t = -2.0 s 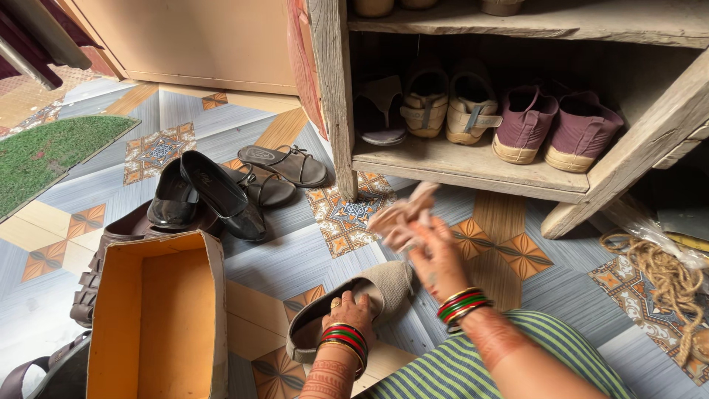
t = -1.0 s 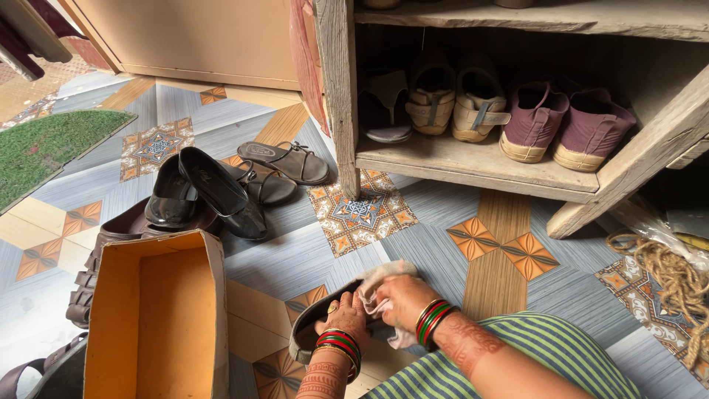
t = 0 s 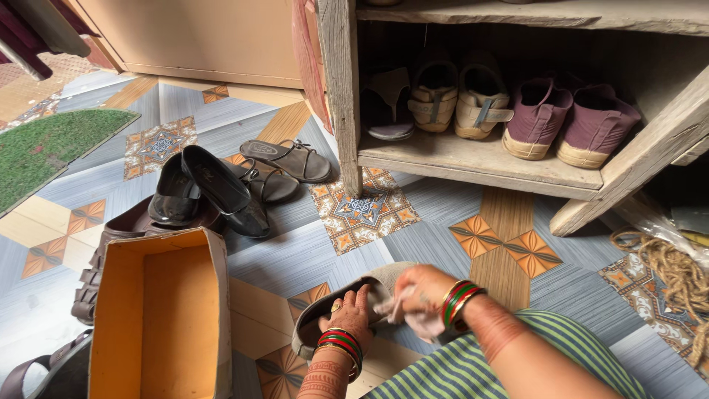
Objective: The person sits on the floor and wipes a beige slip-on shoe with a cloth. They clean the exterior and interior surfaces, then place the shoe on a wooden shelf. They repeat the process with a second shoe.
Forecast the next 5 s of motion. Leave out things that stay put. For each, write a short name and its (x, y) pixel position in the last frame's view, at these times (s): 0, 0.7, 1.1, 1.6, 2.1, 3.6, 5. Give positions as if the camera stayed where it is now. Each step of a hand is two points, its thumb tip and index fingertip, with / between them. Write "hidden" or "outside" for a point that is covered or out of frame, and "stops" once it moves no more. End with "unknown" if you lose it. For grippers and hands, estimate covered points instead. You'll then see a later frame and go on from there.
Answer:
beige slip-on shoe: (354, 304) (355, 305) (352, 305) (356, 303) (355, 303) (389, 264) (365, 287)
pale pink cloth: (410, 310) (395, 258) (392, 288) (384, 303) (393, 266) (470, 205) (402, 248)
left hand: (371, 335)/(365, 285) (371, 333)/(363, 282) (371, 333)/(363, 284) (369, 334)/(365, 284) (371, 332)/(364, 283) (391, 248)/(391, 248) (345, 268)/(359, 269)
right hand: (405, 308)/(399, 298) (412, 305)/(389, 270) (400, 292)/(395, 273) (397, 312)/(385, 296) (405, 279)/(383, 258) (474, 224)/(481, 194) (424, 261)/(404, 240)

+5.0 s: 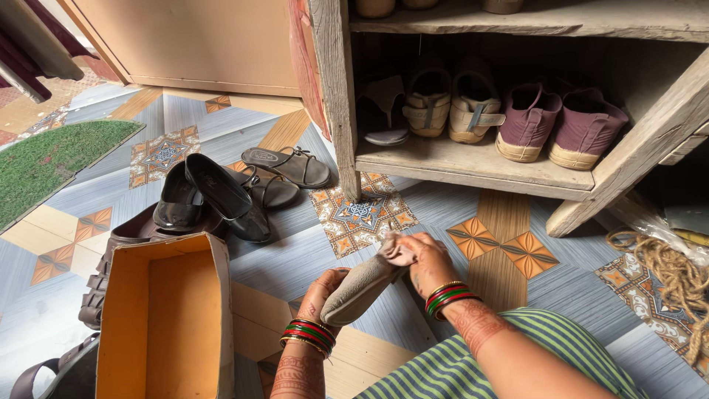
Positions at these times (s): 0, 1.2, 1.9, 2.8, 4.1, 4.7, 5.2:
beige slip-on shoe: (360, 288) (361, 311) (361, 301) (382, 308) (375, 314) (378, 310) (390, 289)
pale pink cloth: (395, 250) (373, 270) (406, 283) (418, 228) (379, 275) (423, 232) (419, 230)
left hand: (340, 270)/(353, 271) (365, 288)/(366, 285) (377, 302)/(370, 302) (383, 290)/(374, 259) (370, 280)/(376, 258) (376, 307)/(401, 280) (389, 263)/(395, 257)
right hand: (416, 262)/(397, 243) (385, 288)/(376, 274) (407, 275)/(396, 273) (426, 240)/(424, 223) (385, 293)/(374, 266) (428, 230)/(419, 228) (412, 244)/(412, 228)

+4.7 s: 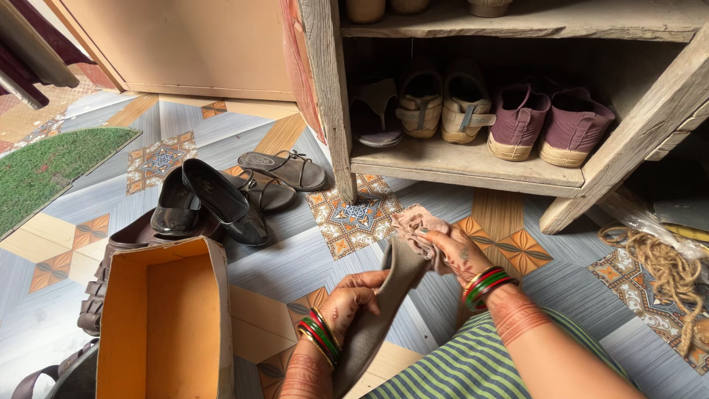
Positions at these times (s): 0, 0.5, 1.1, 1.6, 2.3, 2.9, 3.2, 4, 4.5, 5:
beige slip-on shoe: (377, 310) (389, 290) (394, 275) (377, 274) (364, 277) (359, 263) (367, 271) (375, 328) (360, 319) (369, 299)
pale pink cloth: (420, 233) (416, 230) (415, 235) (399, 258) (364, 276) (362, 282) (408, 273) (377, 344) (372, 306) (411, 254)
left hand: (374, 308)/(399, 280) (387, 264)/(393, 259) (369, 241)/(382, 239) (345, 235)/(357, 238) (323, 239)/(332, 241) (326, 237)/(336, 242) (317, 237)/(329, 236) (326, 284)/(332, 294) (321, 280)/(330, 293) (337, 272)/(335, 288)
right hand: (425, 231)/(416, 229) (410, 244)/(409, 229) (412, 246)/(412, 234) (399, 269)/(396, 245) (369, 297)/(359, 275) (363, 301)/(356, 278) (413, 286)/(402, 267) (383, 375)/(360, 336) (390, 321)/(369, 301) (408, 256)/(398, 258)

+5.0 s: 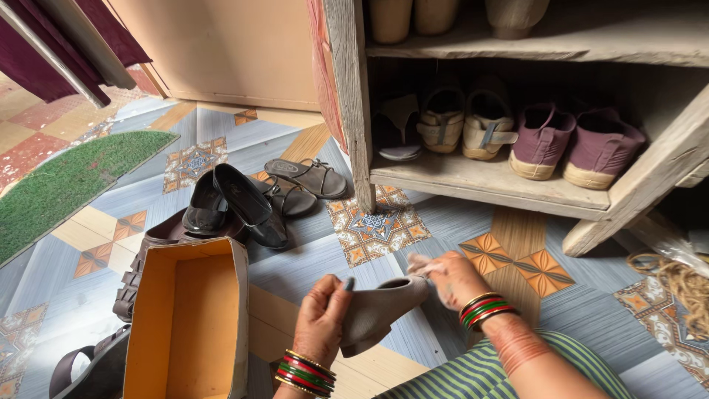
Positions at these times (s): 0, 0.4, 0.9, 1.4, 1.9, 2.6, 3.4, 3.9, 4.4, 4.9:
beige slip-on shoe: (379, 310) (378, 303) (378, 304) (376, 299) (376, 298) (372, 307) (378, 304) (382, 323) stops
pale pink cloth: (424, 267) (435, 267) (401, 271) (403, 254) (387, 322) (378, 293) (443, 264) (373, 318) (395, 271) (406, 274)
left hand: (348, 281)/(346, 297) (354, 345)/(343, 338) (366, 345)/(369, 310) (362, 333)/(364, 306) (358, 337)/(360, 307) (358, 342)/(361, 311) (368, 337)/(373, 318) (373, 323)/(375, 308) (380, 330)/(377, 325) (384, 339)/(383, 330)
right hand: (421, 269)/(411, 270) (432, 259)/(430, 265) (406, 296)/(396, 264) (405, 269)/(401, 250) (396, 325)/(393, 314) (385, 294)/(385, 283) (437, 265)/(436, 250) (385, 334)/(366, 304) (402, 278)/(389, 266) (413, 282)/(408, 275)

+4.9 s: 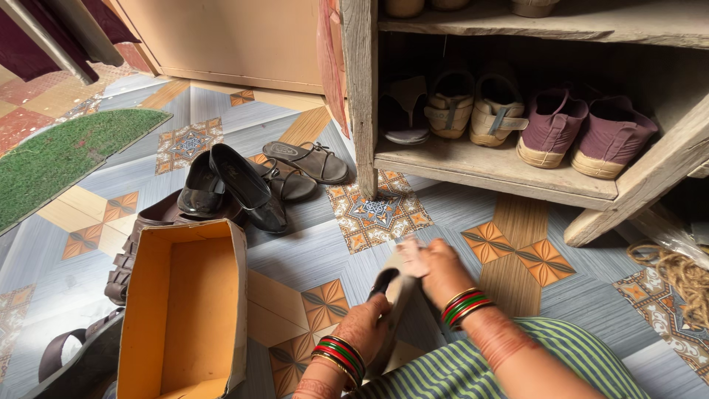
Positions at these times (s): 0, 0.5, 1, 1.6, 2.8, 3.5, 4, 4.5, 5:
beige slip-on shoe: (388, 301) (360, 309) (341, 308) (340, 282) (389, 306) (389, 310) (389, 308) (372, 297) (348, 303)
pale pink cloth: (411, 257) (432, 256) (376, 278) (385, 274) (408, 243) (405, 244) (447, 254) (459, 233) (431, 256)
left hand: (389, 321)/(388, 312) (383, 318)/(369, 298) (355, 269)/(381, 278) (339, 257)/(356, 262) (388, 275)/(401, 278) (392, 279)/(402, 290) (386, 283)/(395, 291) (352, 263)/(370, 280) (378, 343)/(356, 306)
right hand: (418, 266)/(413, 258) (430, 257)/(427, 246) (384, 298)/(373, 272) (401, 296)/(382, 274) (423, 252)/(408, 244) (415, 252)/(400, 238) (444, 242)/(435, 237) (470, 218)/(465, 207) (438, 237)/(431, 229)

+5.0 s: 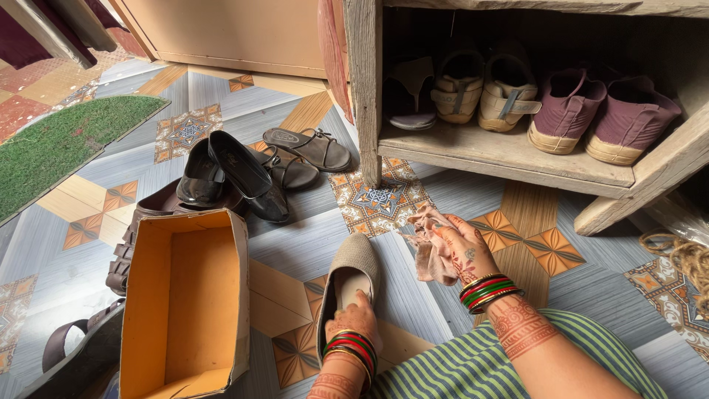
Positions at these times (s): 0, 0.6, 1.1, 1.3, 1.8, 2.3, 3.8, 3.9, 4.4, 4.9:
beige slip-on shoe: (349, 295) (388, 314) (390, 314) (393, 309) (368, 285) (362, 284) (382, 266) (376, 261) (371, 261) (342, 259)
pale pink cloth: (433, 246) (385, 260) (391, 256) (401, 247) (422, 277) (426, 260) (391, 249) (391, 261) (366, 212) (374, 284)
left hand: (380, 335)/(356, 297) (385, 298)/(385, 275) (390, 306)/(391, 279) (395, 307)/(398, 278) (382, 285)/(367, 255) (387, 313)/(375, 276) (392, 283)/(389, 269) (381, 274)/(380, 261) (351, 243)/(353, 236) (315, 248)/(319, 238)
right hand: (441, 227)/(433, 218) (399, 282)/(383, 254) (408, 267)/(387, 251) (409, 259)/(400, 244) (419, 273)/(414, 266) (437, 246)/(428, 247) (403, 264)/(390, 244) (409, 277)/(392, 256) (384, 242)/(363, 208) (376, 306)/(374, 273)

